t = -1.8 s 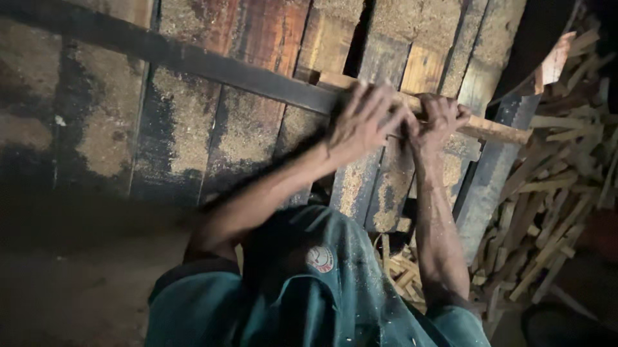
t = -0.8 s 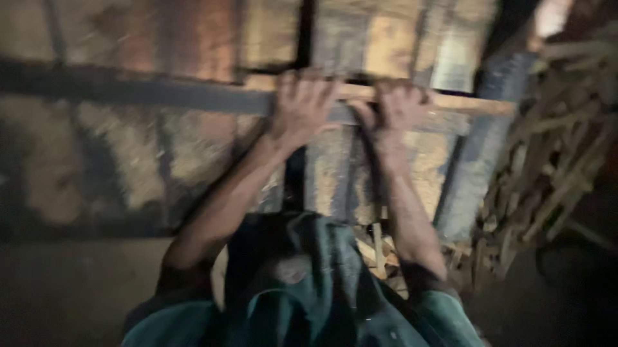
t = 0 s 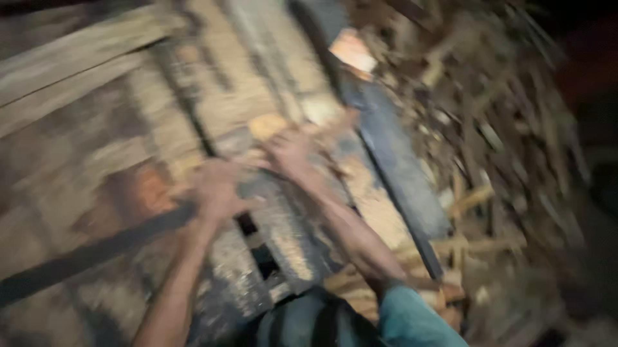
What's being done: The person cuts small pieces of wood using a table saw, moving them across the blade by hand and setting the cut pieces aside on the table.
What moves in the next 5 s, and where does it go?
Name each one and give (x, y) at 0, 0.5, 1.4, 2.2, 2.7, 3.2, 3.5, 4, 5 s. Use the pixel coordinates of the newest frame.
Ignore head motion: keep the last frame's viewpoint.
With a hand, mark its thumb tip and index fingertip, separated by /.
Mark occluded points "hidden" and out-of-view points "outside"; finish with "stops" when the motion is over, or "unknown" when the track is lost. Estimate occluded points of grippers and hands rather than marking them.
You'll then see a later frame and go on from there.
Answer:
reddish-brown wood strip: (270, 147) (307, 4) hidden hidden hidden hidden hidden hidden hidden
pale square-ended wood strip: (82, 53) (27, 26) (64, 111) (243, 167) (260, 158) (277, 126) (277, 115) (227, 171) (214, 166)
dark metal sliding fence bar: (126, 241) (195, 248) (195, 248) (195, 248) (108, 237) (94, 202) (87, 182) (103, 225) (152, 237)
left hand: (257, 207)/(236, 167) (90, 61)/(54, 38) (80, 129)/(67, 106) (212, 180)/(208, 157) (226, 216)/(203, 170) (243, 170)/(218, 123) (239, 157)/(222, 104) (238, 167)/(239, 156) (262, 190)/(243, 166)
right hand: (259, 162)/(262, 146) (282, 168)/(292, 142) (404, 242)/(408, 252) (214, 186)/(223, 155) (225, 181)/(232, 157) (234, 140)/(242, 116) (238, 124)/(245, 104) (252, 176)/(258, 153) (242, 168)/(243, 145)

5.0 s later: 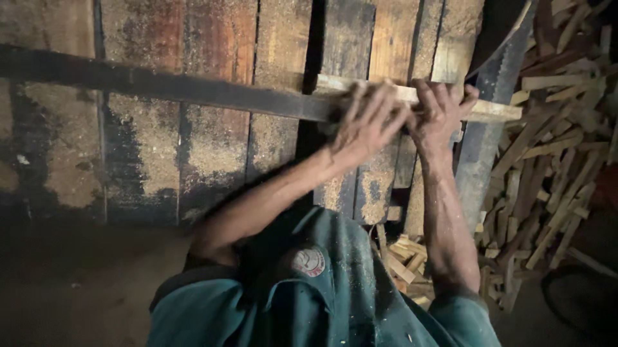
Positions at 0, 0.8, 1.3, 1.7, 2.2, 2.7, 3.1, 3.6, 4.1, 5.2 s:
pale square-ended wood strip: (417, 98) (413, 97) (418, 80) (446, 29) (493, 118) hidden hidden hidden hidden hidden
pale tapered wood slat: outside outside outside outside outside outside (415, 67) (440, 101) (426, 121) (413, 111)
dark metal sliding fence bar: (193, 90) (193, 90) (222, 62) (252, 29) (265, 134) (265, 134) (265, 134) (265, 134) (320, 112) (222, 99)
left hand: (386, 133)/(399, 100) (367, 102)/(388, 74) (373, 111)/(388, 56) (395, 90)/outside (409, 109)/(404, 86) outside (360, 76)/(379, 40) (389, 131)/(415, 73) (382, 143)/(389, 97) (389, 147)/(405, 95)
right hand: (392, 100)/(415, 76) (384, 98)/(416, 83) (390, 82)/(431, 64) (425, 48)/(450, 18) (477, 138)/(514, 124) (435, 165)/(444, 156) (398, 90)/(429, 64) (404, 102)/(424, 83) (397, 115)/(411, 105) (405, 116)/(424, 101)

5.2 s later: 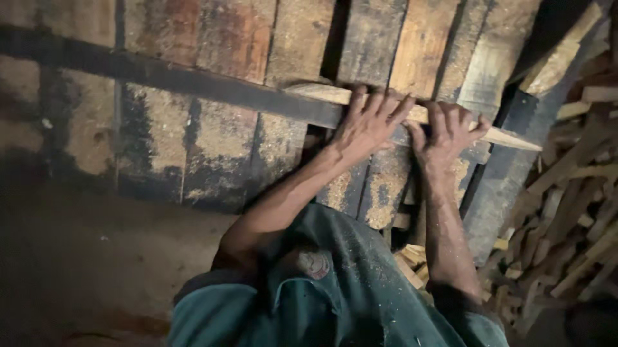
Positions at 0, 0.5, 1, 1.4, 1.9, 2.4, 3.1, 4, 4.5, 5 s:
pale tapered wood slat: (413, 113) (435, 58) (435, 88) (554, 170) (416, 111) (421, 108) (422, 107) (521, 10) hidden hidden
dark metal sliding fence bar: (217, 89) (259, 32) (266, 50) (215, 86) (215, 86) (215, 86) (219, 75) (217, 45) stops
left hand: (391, 147)/(409, 94) (408, 101)/(434, 31) (414, 101)/(432, 62) (472, 137)/(473, 113) (420, 193)/(424, 177) (387, 133)/(400, 85) (383, 135)/(397, 100) (394, 37)/outside outside outside
right hand: (406, 118)/(430, 101) (417, 62)/(445, 36) (441, 109)/(457, 88) (520, 175)/(525, 126) (420, 126)/(452, 98) (409, 115)/(426, 93) (393, 120)/(425, 91) (513, 159)/(554, 143) unknown

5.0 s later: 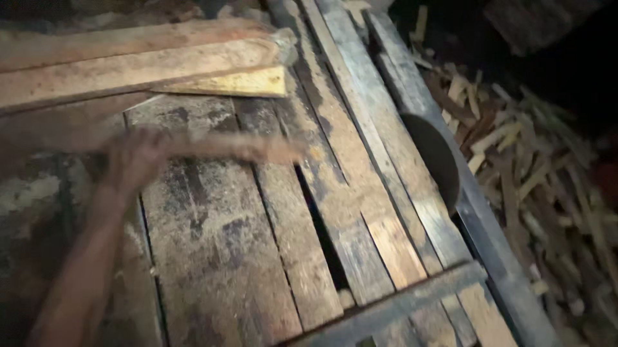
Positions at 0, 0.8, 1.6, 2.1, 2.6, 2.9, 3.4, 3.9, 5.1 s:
long orange-red wood slat: (154, 145) (386, 285) (380, 251) (400, 299) (386, 254) (400, 317) (493, 337) (365, 312) (383, 272)
dark metal sliding fence bar: (323, 337) (323, 337) (265, 322) outside (252, 317) outside outside outside (254, 327)
left hand: (169, 148)/(167, 135) (348, 291)/(335, 269) (320, 275)/(305, 237) (337, 307)/(328, 267) (340, 265)/(337, 218) (362, 288)/(346, 279) (471, 310)/(445, 296) (338, 317)/(326, 300) (324, 295)/(307, 246)
right hand: (522, 325)/(528, 321) (352, 258)/(358, 242) (350, 251)/(359, 223) (381, 287)/(387, 260) (373, 226)/(380, 206) (401, 288)/(408, 267) (501, 319)/(496, 278) (352, 292)/(361, 273) (352, 260)/(365, 232)

